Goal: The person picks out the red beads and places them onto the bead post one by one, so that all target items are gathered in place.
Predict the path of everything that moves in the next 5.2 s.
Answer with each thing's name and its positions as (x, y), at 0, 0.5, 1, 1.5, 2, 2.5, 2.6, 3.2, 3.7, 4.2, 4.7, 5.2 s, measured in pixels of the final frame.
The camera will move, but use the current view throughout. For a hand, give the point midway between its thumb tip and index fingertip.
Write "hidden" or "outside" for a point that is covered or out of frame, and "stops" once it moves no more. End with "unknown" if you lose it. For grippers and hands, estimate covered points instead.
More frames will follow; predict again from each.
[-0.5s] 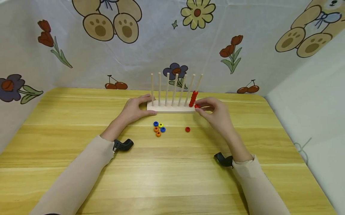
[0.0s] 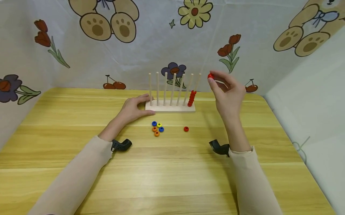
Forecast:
red bead: (210, 76) (201, 75) (200, 72) (199, 75) (195, 89) stops
red bead: (186, 129) (186, 129) (186, 129) (186, 129) (186, 129) (186, 129) (186, 129) (186, 129) (186, 129) (189, 120) (199, 98) (200, 73)
right hand: (212, 75) (203, 74) (203, 71) (201, 73) (199, 86) (197, 108) (195, 113) (189, 129) (187, 130) (190, 122) (200, 98) (204, 72)

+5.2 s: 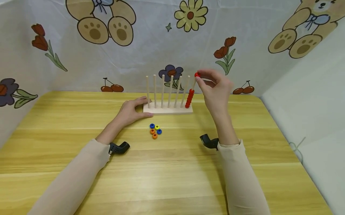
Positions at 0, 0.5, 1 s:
red bead: (197, 75) (192, 88) (192, 88)
right hand: (200, 74) (197, 79) (194, 95)

